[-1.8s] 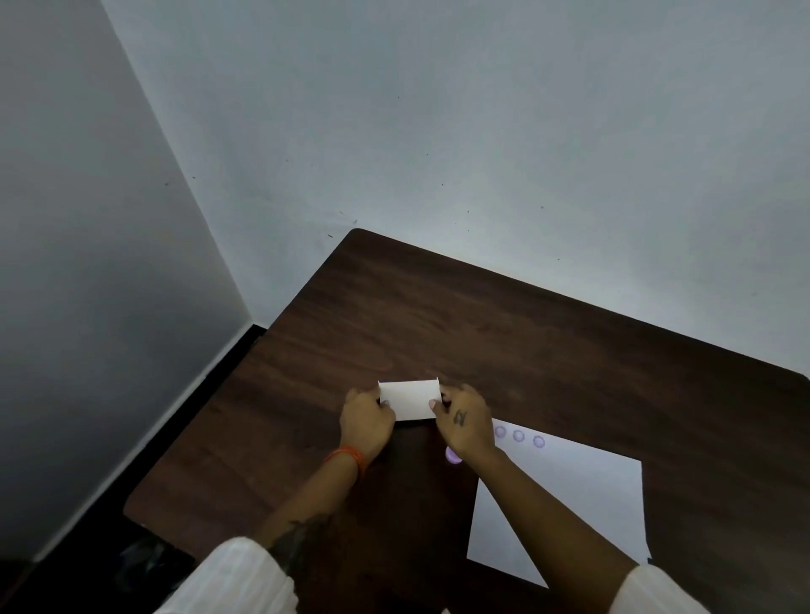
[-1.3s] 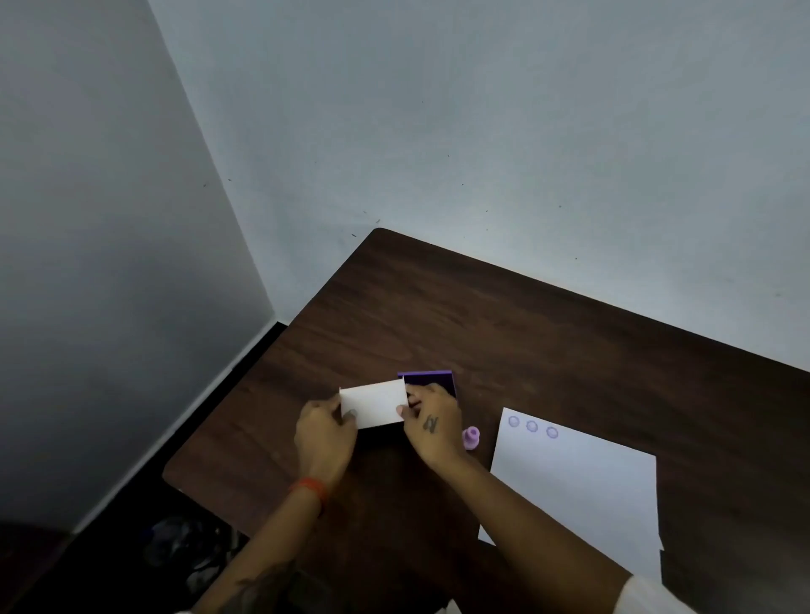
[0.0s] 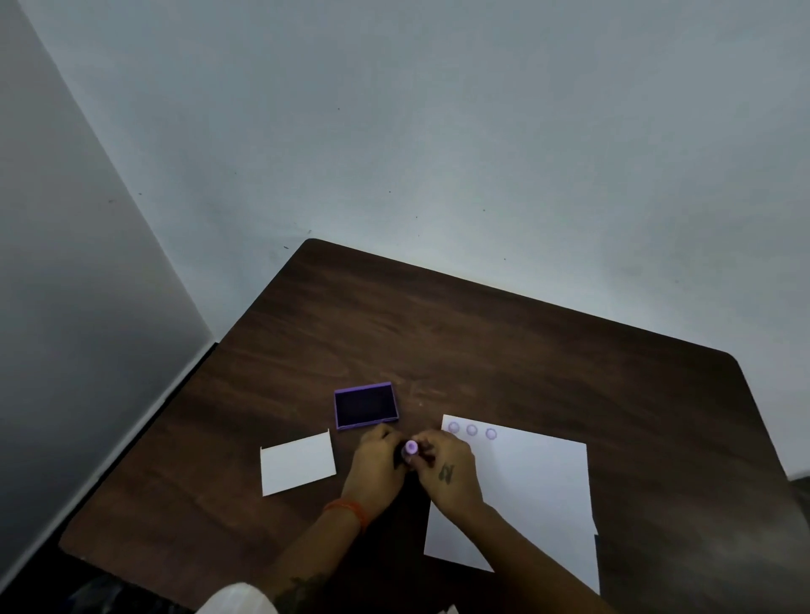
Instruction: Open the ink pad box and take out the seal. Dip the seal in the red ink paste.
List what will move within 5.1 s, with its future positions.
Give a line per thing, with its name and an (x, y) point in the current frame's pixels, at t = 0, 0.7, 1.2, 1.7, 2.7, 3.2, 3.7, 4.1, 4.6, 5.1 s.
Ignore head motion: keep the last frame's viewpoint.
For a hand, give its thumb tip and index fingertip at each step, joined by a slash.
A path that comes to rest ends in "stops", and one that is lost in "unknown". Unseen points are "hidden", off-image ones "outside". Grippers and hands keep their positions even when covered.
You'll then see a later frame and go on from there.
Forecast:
small purple seal stamp: (413, 447) (424, 441) (427, 440) (439, 428) (441, 412) (414, 399) (355, 412) (353, 413) (355, 402) (353, 406)
round purple seal cap: hidden (411, 445) (414, 445) (413, 446) (414, 470) stops
left hand: (408, 451)/(411, 442) (421, 446)/(416, 430) (423, 447)/(418, 431) (419, 451)/(419, 434) (372, 431)/(364, 401) (357, 428)/(339, 380) (361, 431)/(344, 386) stops
right hand: (403, 441)/(407, 441) (418, 436)/(418, 432) (419, 435)/(420, 433) (442, 428)/(436, 421) (448, 418)/(441, 403) (423, 405)/(413, 390) (363, 413)/(351, 399) (359, 414)/(349, 397) (361, 401)/(357, 398) (358, 404)/(353, 397)

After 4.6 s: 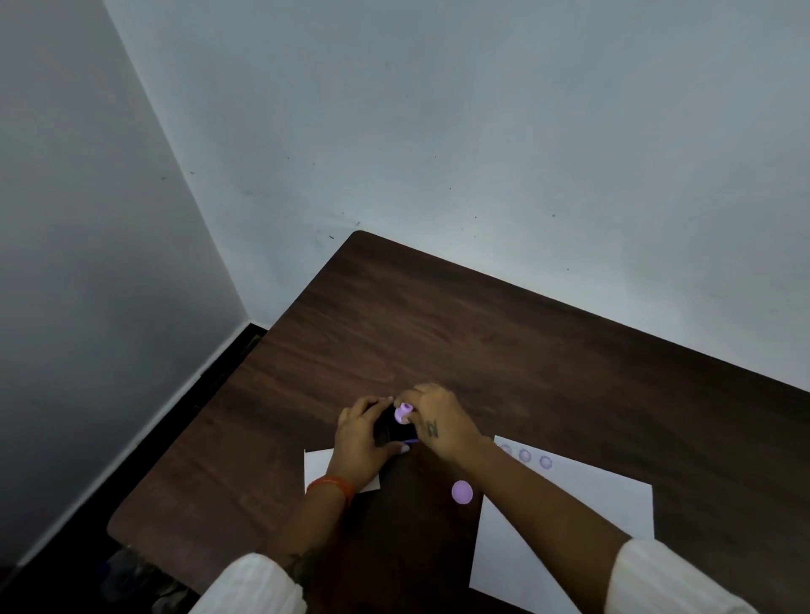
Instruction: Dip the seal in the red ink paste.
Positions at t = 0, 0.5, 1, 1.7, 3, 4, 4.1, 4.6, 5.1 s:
small purple seal stamp: (404, 413) (401, 417) (412, 412) (419, 417) (427, 424) (428, 409) (430, 406) (582, 437) (657, 517)
left hand: (406, 444)/(390, 394) (407, 443)/(390, 396) (406, 443)/(391, 393) (407, 443)/(391, 392) (406, 442)/(390, 391) (406, 442)/(390, 391) (407, 442)/(392, 391) (421, 437)/(401, 381) (552, 509)/(549, 448)
right hand: (409, 412)/(405, 407) (406, 415)/(400, 406) (417, 407)/(412, 402) (419, 409)/(420, 421) (425, 415)/(423, 412) (432, 405)/(425, 399) (430, 399)/(429, 405) (583, 443)/(568, 433) (661, 528)/(646, 510)

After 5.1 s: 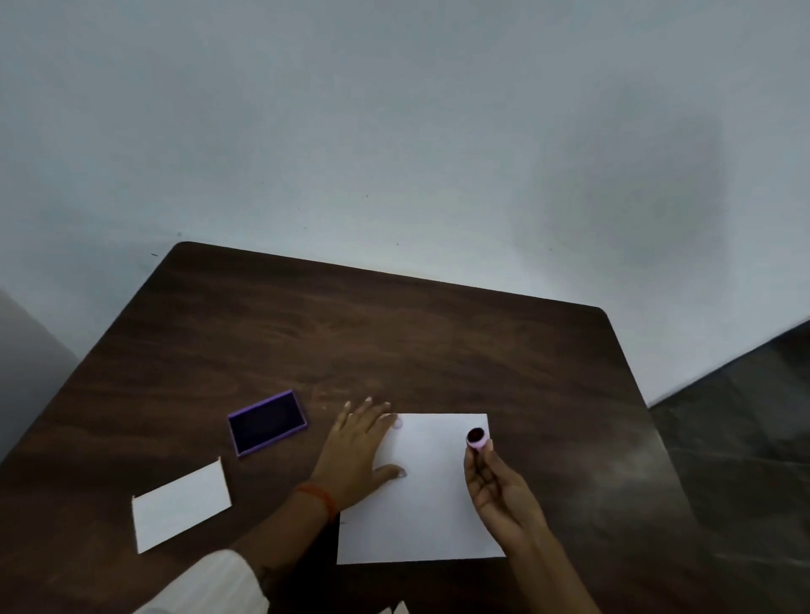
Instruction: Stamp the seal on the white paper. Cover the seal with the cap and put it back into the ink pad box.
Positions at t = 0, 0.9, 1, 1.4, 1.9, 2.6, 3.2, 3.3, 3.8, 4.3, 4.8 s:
small purple seal stamp: (477, 439) (426, 416) (424, 419) (417, 422) (413, 423) (415, 425) (446, 400) (449, 414) (439, 454) (430, 461) (364, 465)
round purple seal cap: (320, 478) (320, 478) (320, 478) (320, 478) (320, 478) (320, 478) (320, 478) (320, 478) (320, 478) (322, 476) (340, 473)
left hand: (405, 464)/(397, 410) (404, 463)/(388, 403) (404, 462)/(388, 403) (405, 461)/(389, 403) (406, 460)/(389, 403) (405, 460)/(389, 404) (401, 456)/(385, 399) (393, 446)/(376, 393) (319, 498)/(309, 454) (328, 488)/(326, 466) (349, 485)/(349, 456)
right hand: (480, 447)/(469, 436) (422, 411)/(424, 412) (418, 414)/(421, 413) (409, 420)/(415, 410) (409, 421)/(411, 409) (418, 444)/(416, 428) (443, 404)/(436, 400) (446, 419)/(435, 414) (440, 459)/(431, 453) (430, 466)/(422, 460) (353, 465)/(358, 449)

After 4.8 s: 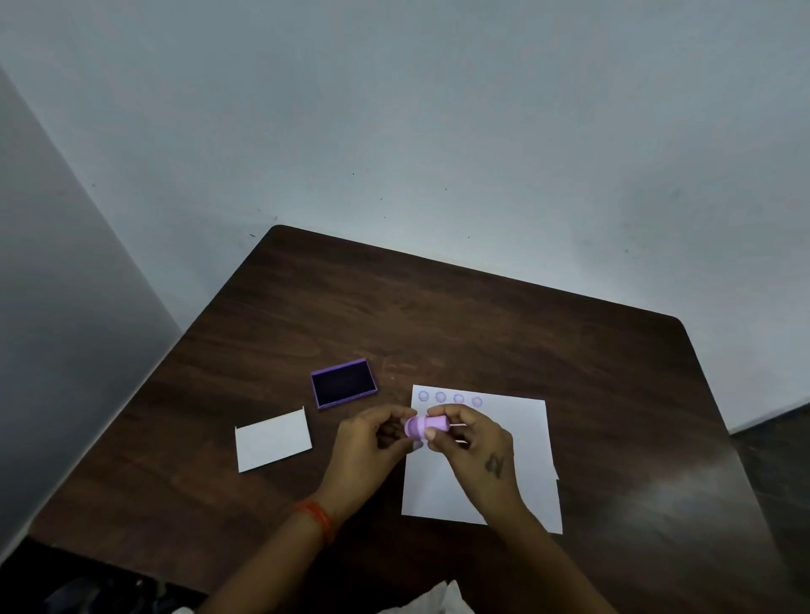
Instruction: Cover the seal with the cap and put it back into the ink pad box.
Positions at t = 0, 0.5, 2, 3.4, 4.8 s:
white ink pad lid: (273, 441) (273, 441) (273, 441) (279, 427) (346, 387)
small purple seal stamp: (433, 425) (431, 423) (393, 428) (383, 435) (383, 435)
round purple seal cap: (413, 428) (414, 424) (386, 433) (387, 441) (387, 441)
left hand: (420, 439)/(421, 413) (420, 434)/(422, 412) (374, 450)/(367, 409) (270, 429)/(237, 416) (344, 396)/(314, 382)
right hand: (425, 422)/(428, 410) (418, 420)/(422, 413) (389, 416)/(386, 435) (298, 429)/(306, 412) (366, 381)/(373, 372)

